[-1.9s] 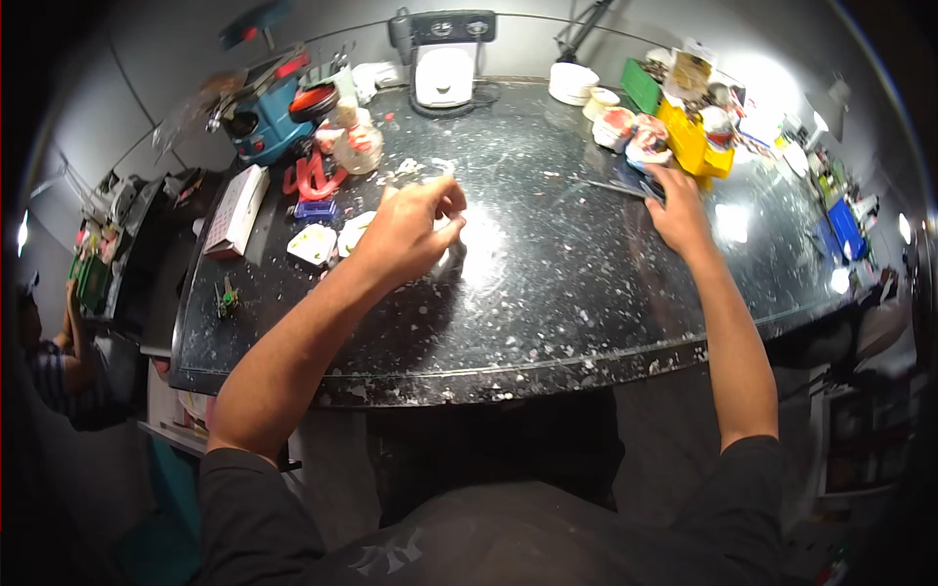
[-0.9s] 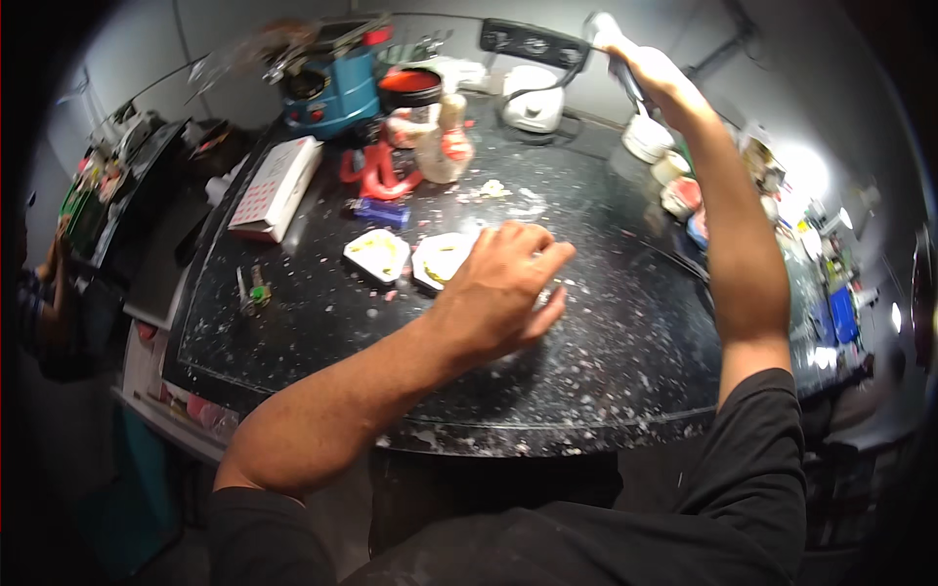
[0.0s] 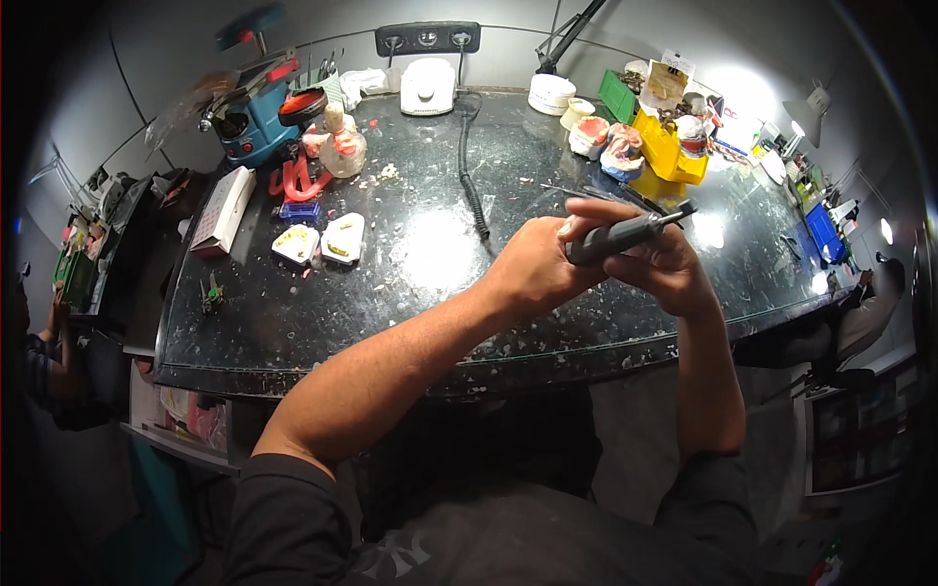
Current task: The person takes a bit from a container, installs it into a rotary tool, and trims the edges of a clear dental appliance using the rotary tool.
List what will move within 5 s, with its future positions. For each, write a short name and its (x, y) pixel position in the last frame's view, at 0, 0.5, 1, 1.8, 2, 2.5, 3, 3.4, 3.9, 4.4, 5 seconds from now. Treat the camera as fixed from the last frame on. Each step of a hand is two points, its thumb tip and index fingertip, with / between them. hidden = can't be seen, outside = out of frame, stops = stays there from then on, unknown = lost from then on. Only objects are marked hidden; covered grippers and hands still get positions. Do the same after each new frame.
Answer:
dark gray rotary handpiece: (613, 239) (602, 214) (690, 203) (443, 217) (437, 227) (431, 220) (429, 218) (431, 224) (442, 230) (461, 225) (450, 222)
white plastic tub of bits: (551, 94) (551, 94) (551, 94) (551, 94) (547, 96) (600, 201) (618, 271) stops
crumpled white tissue: hidden hidden hidden hidden (546, 85) (605, 183) (611, 274) (631, 193) (546, 160) stops
metal mandrel bit with cylindrical head: (683, 212) (685, 168) (820, 229) (554, 235) stops
left hand: (614, 277)/(619, 237) (597, 260)/(594, 230) (646, 209)/(614, 194) (496, 238)/(476, 275) (495, 248)/(469, 284) (488, 236)/(467, 273) (477, 240)/(459, 274) (478, 244)/(458, 279) (475, 249)/(457, 286) (481, 238)/(461, 273) (467, 232)/(455, 270)
right hand: (606, 279)/(580, 224) (589, 233)/(570, 202) (829, 242)/(811, 149) (566, 80)/(573, 78) (554, 105)/(554, 96) (623, 230)/(626, 214) (640, 277)/(645, 259) (678, 151)/(659, 150) (644, 199)/(631, 191) (598, 244)/(597, 243) (625, 250)/(623, 247)

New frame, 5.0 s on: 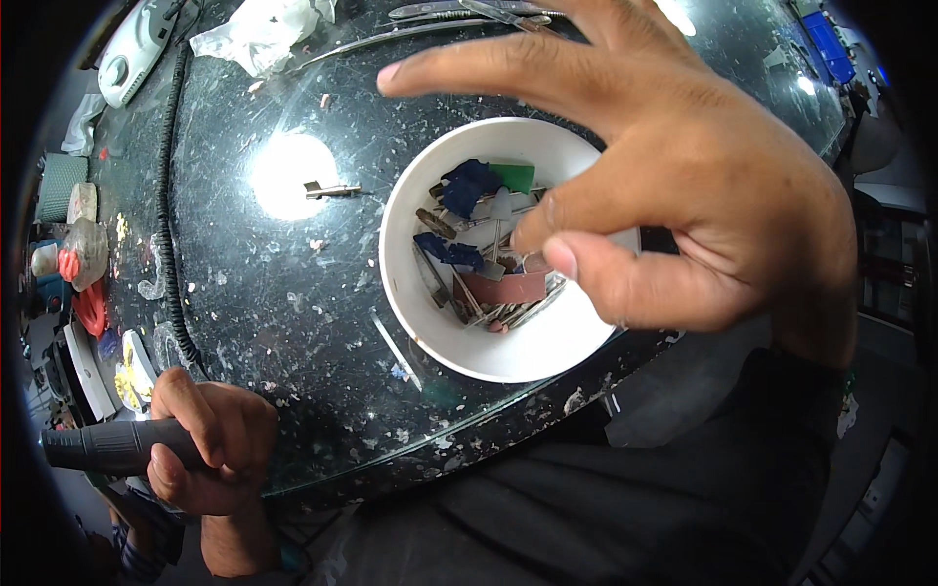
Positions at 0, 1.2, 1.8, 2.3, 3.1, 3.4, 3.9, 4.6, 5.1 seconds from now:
dark gray rotary handpiece: (135, 447) (131, 439) (147, 367) (169, 325) (161, 311) (113, 344) (236, 440) (172, 85) (189, 76)
white plastic tub of bits: (507, 251) (515, 206) (547, 122) stops
slim metal trimming bur: hidden hidden (610, 82) hidden hidden (144, 385) (382, 416) (92, 218) (106, 193)
left hand: (153, 455)/(204, 449) (138, 442)/(192, 437) (192, 386)/(241, 390) (198, 349)/(252, 346) (209, 334)/(264, 341) (196, 335)/(201, 358) (235, 446)/(196, 439) outside unknown
right hand: (506, 194)/(506, 165) (517, 162)/(517, 135) (593, 28)/(586, 6) unknown

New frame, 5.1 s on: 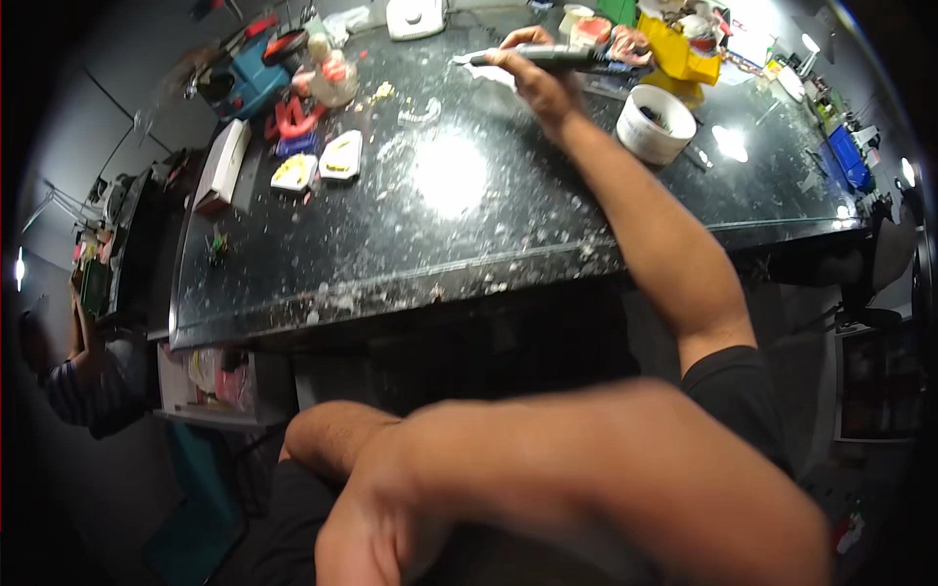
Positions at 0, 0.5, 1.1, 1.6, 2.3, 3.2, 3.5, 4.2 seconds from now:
dark gray rotary handpiece: (548, 59) (544, 73) (542, 66) (581, 62) (608, 66) (604, 68) (619, 68) (618, 61)
crumpled white tissue: (495, 73) (495, 73) (495, 73) (495, 73) (495, 73) (495, 73) (510, 84) (506, 24)
slim metal trimming bur: (459, 60) (463, 26) (475, 23) (518, 25) (536, 26) (541, 23) (562, 22) (555, 14)
left hand: (447, 368)/(525, 368) (502, 46)/(519, 51) (505, 33)/(505, 43) (431, 11)/(408, 31) (438, 20)/(423, 3) (472, 14)/outside (508, 104)/(523, 56) outside
right hand: (490, 60)/(506, 51) (500, 68)/(541, 45) (515, 66)/(544, 66) (549, 36)/(557, 39) (569, 39)/(559, 33) (568, 34)/(556, 28) (587, 34)/(578, 30) (584, 34)/(580, 24)

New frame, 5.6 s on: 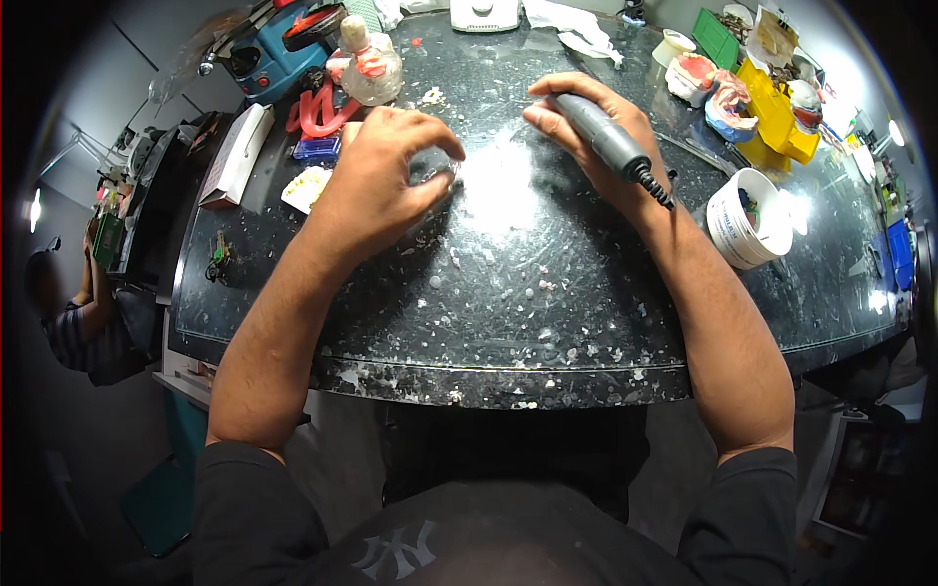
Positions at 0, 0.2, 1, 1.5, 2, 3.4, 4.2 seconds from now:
dark gray rotary handpiece: (601, 135) (658, 110) (631, 147) (658, 121) (661, 153) stops
slim metal trimming bur: hidden hidden (522, 39) (507, 55) (504, 84) (493, 94) (511, 66)
clear dental appliance: (437, 164) (474, 124) (478, 108) (476, 100) (474, 99) (478, 106) (477, 109)
left hand: (441, 177)/(447, 152) (444, 142)/(435, 118) (454, 142)/(446, 101) (441, 142)/(434, 107) (434, 145)/(428, 108) stops
right hand: (533, 119)/(539, 95) (587, 66)/(583, 47) (526, 124)/(540, 58) (577, 81)/(567, 44) (577, 84)/(571, 50) (645, 81)/(605, 64) (663, 63)/(604, 57)

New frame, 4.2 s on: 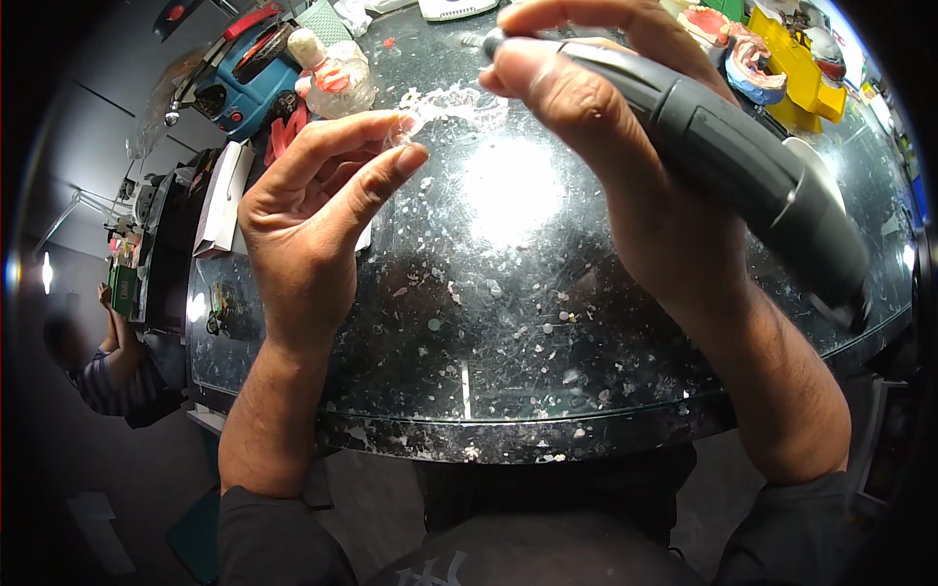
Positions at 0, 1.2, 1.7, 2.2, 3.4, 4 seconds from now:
clear dental appliance: (448, 105) (441, 108) (445, 111) (443, 111) (440, 127) (436, 120)
left hand: (406, 167)/(388, 119) (397, 157)/(392, 119) (391, 160)/(388, 124) (409, 166)/(397, 130) (416, 172)/(404, 141) (405, 166)/(394, 137)

